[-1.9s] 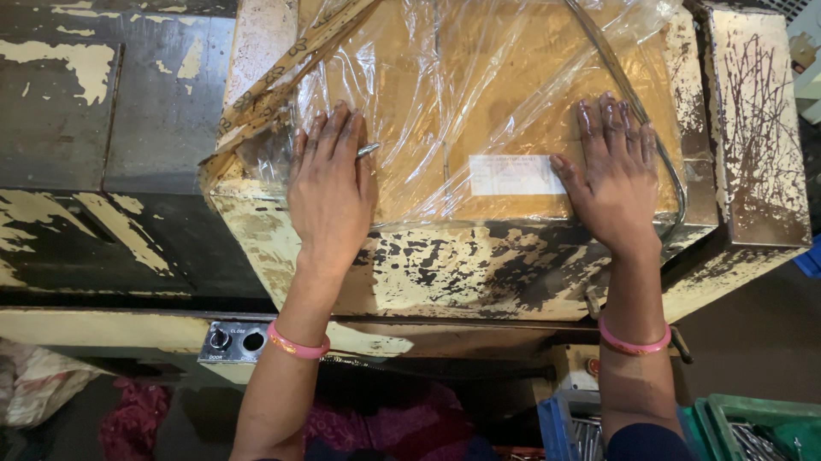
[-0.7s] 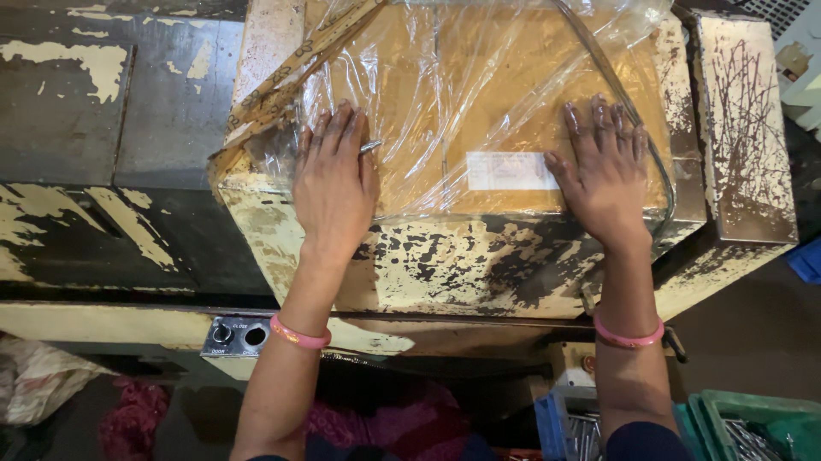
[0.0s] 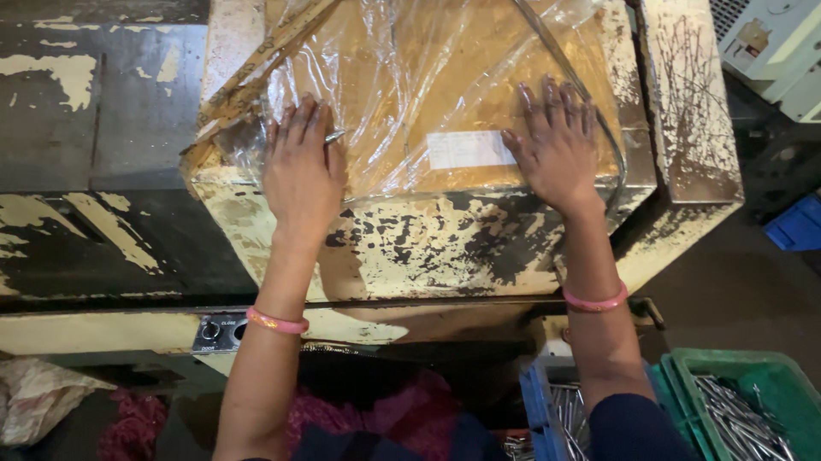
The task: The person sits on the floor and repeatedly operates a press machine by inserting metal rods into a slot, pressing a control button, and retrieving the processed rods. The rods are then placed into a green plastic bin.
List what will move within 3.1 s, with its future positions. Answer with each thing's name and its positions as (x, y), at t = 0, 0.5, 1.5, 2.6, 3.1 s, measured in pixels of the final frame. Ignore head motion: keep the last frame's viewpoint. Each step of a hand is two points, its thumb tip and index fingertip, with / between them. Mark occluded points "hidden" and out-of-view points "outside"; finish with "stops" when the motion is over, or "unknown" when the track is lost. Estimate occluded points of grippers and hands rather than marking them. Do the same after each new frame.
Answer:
sliding machine door with peeling paint: (421, 156) (421, 156) (398, 207) (198, 194) (157, 177)
steel rod: (332, 137) (382, 187) (679, 301) (477, 246) (416, 145)
left hand: (334, 142)/(321, 103) (378, 200)/(382, 163) (604, 260)/(608, 262) (272, 258)/(293, 277) (285, 281)/(305, 302)
right hand: (508, 132)/(526, 82) (506, 180)/(537, 131) (692, 300)/(675, 295) (487, 239)/(477, 241) (407, 127)/(409, 128)

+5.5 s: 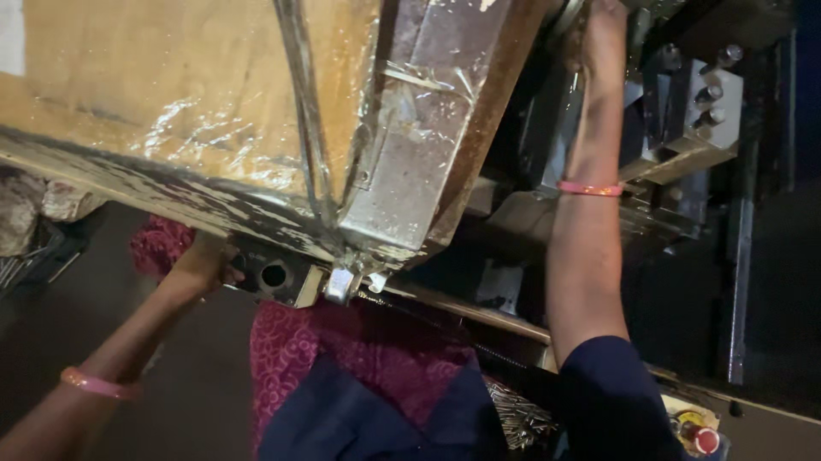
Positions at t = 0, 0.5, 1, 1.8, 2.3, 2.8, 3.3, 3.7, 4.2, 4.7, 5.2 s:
sliding machine door with peeling paint: (218, 134) (218, 134) (218, 134) (125, 83) (279, 123) (505, 230) (591, 325) outside stops
steel rod: hidden hidden hidden (579, 137) (697, 367) outside outside outside outside outside outside
black rotary switch knob: (233, 266) (247, 240) (243, 251) (226, 282) stops
left hand: (243, 244)/(246, 241) (265, 262)/(255, 252) (263, 253)/(242, 254) (355, 283)/(323, 230) (453, 333)/(435, 272) (614, 400)/(628, 335) (674, 426)/(721, 369) outside outside outside outside

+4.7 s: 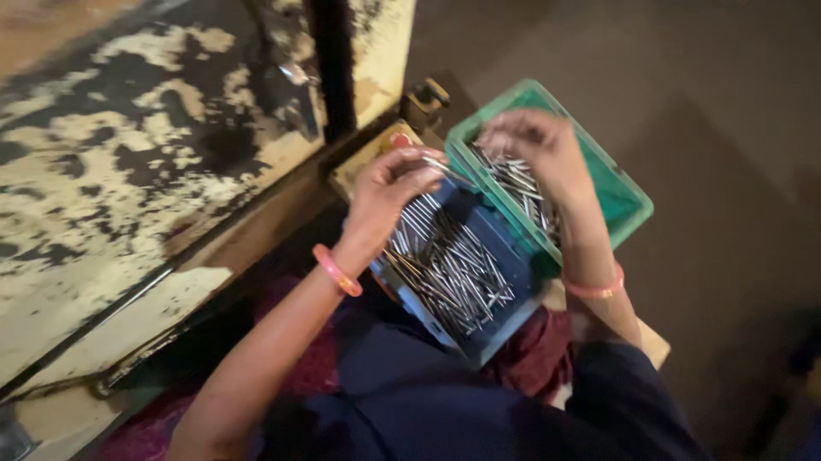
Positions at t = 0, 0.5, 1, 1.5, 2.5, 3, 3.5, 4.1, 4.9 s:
steel rod: (446, 170) (426, 197) (424, 195) (418, 178) (226, 156) (130, 141) (178, 64) (336, 27) (452, 116)
steel rod: hidden hidden (496, 134) (427, 177) (231, 148) (134, 133) (189, 57) (347, 26) (462, 114)
left hand: (428, 173)/(434, 157) (411, 189)/(417, 175) (411, 187)/(417, 169) (410, 178)/(410, 160) (226, 164)/(210, 134) (137, 156)/(92, 114) (169, 73)/(100, 0) (328, 34)/outside (450, 103)/(447, 37)
right hand: (502, 142)/(495, 129) (533, 155)/(516, 145) (499, 137)/(493, 121) (429, 170)/(432, 155) (255, 155)/(230, 136) (170, 143)/(131, 122) (225, 80)/(189, 34) (358, 61)/(344, 4) (458, 125)/(460, 102)

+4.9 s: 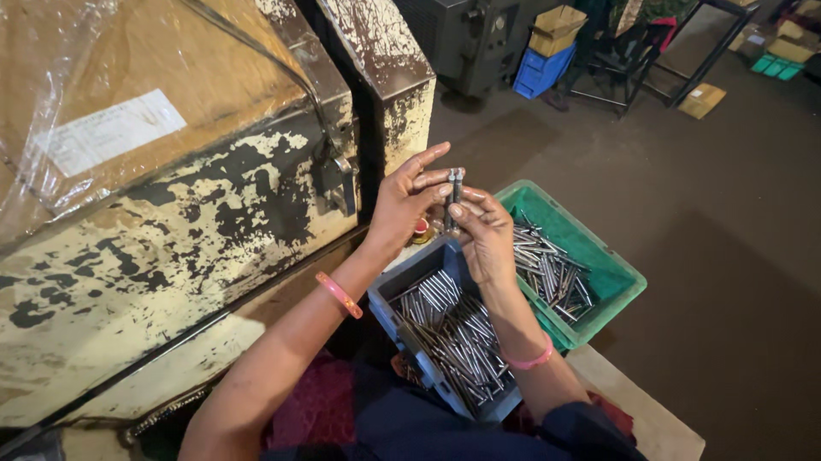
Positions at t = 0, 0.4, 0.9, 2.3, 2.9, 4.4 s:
steel rod: (450, 200) (445, 219) (437, 248) (414, 291) (429, 287) (415, 261)
steel rod: (458, 199) (451, 219) (444, 248) (420, 289) (434, 285) (423, 263)
steel rod: hidden hidden hidden hidden (519, 254) (433, 271)
left hand: (448, 189)/(445, 145) (443, 209)/(440, 169) (441, 246)/(430, 206) (414, 279)/(419, 274) (429, 280)/(433, 268) (423, 270)/(420, 252)
right hand: (456, 207)/(457, 190) (448, 228)/(442, 215) (438, 260)/(432, 250) (526, 250)/(519, 249) (519, 257)/(514, 249) (432, 283)/(428, 272)

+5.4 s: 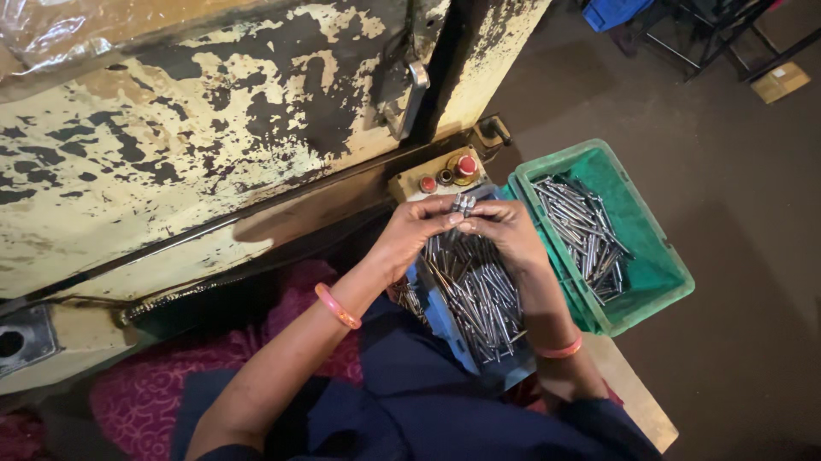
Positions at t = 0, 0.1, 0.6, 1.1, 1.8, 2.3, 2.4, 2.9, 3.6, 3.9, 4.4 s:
steel rod: (457, 207) (459, 207) (443, 197) (435, 176) (473, 184) (479, 186) (476, 189) (473, 203) (456, 205) (437, 212) (408, 235)
steel rod: (463, 207) (466, 207) (450, 197) (442, 175) (480, 185) (486, 186) (485, 189) (480, 202) (464, 203) (444, 210) (414, 233)
steel rod: (470, 209) (472, 208) (458, 197) (449, 173) (488, 184) (494, 184) (492, 187) (486, 199) (471, 202) (450, 209) (418, 230)
left hand: (458, 218)/(467, 204) (460, 218)/(470, 205) (451, 205)/(459, 201) (445, 179)/(453, 172) (487, 180)/(491, 164) (475, 172)/(495, 165) (463, 164)/(492, 166) (466, 185)/(487, 182) (462, 196)/(468, 169) (449, 216)/(454, 188) (411, 217)/(425, 213)
right hand: (466, 224)/(462, 215) (467, 224)/(463, 216) (455, 217)/(451, 214) (445, 202)/(435, 195) (484, 192)/(465, 192) (489, 193)/(472, 194) (488, 196)/(469, 199) (484, 206)/(463, 210) (466, 211)/(450, 210) (449, 232)/(436, 230) (574, 218)/(567, 205)

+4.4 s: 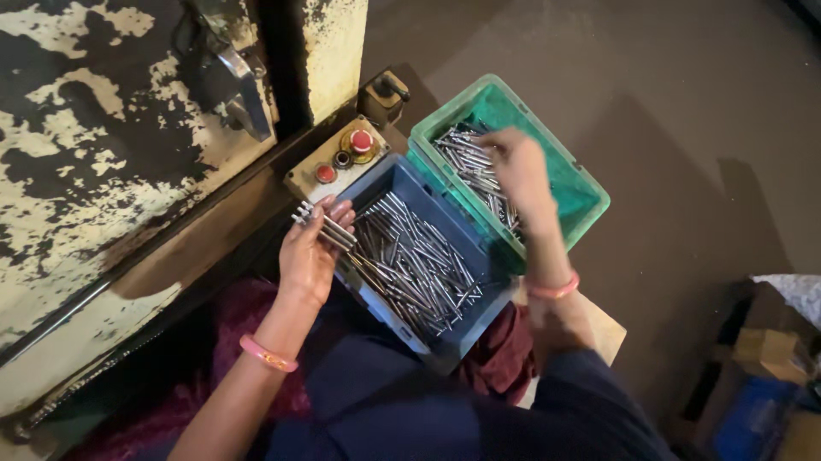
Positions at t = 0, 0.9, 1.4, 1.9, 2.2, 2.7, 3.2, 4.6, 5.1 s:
steel rod: (322, 230) (329, 247) (355, 229) (369, 223) (355, 228) (340, 237) (323, 235) (364, 179) (355, 187)
steel rod: (327, 227) (333, 244) (360, 227) (376, 219) (360, 223) (345, 232) (328, 230) (372, 177) (363, 186)
steel rod: (331, 222) (338, 240) (365, 222) (382, 215) (365, 219) (350, 227) (333, 224) (380, 176) (371, 184)
pair of steel rods: hidden (488, 172) (466, 166) (399, 206) (375, 209) (361, 215) (343, 220) (392, 171) (381, 179)
left hand: (317, 210)/(333, 200) (323, 225)/(341, 217) (357, 214)/(370, 199) (381, 214)/(388, 194) (368, 220)/(368, 205) (359, 229)/(355, 209) (342, 221)/(337, 201) (389, 174)/(405, 142) (374, 179)/(399, 157)
right hand: (486, 162)/(475, 150) (489, 170)/(483, 164) (470, 162)/(461, 151) (399, 204)/(392, 194) (374, 212)/(366, 189) (360, 214)/(350, 191) (367, 202)/(352, 188) (402, 196)/(389, 191) (386, 210)/(374, 208)

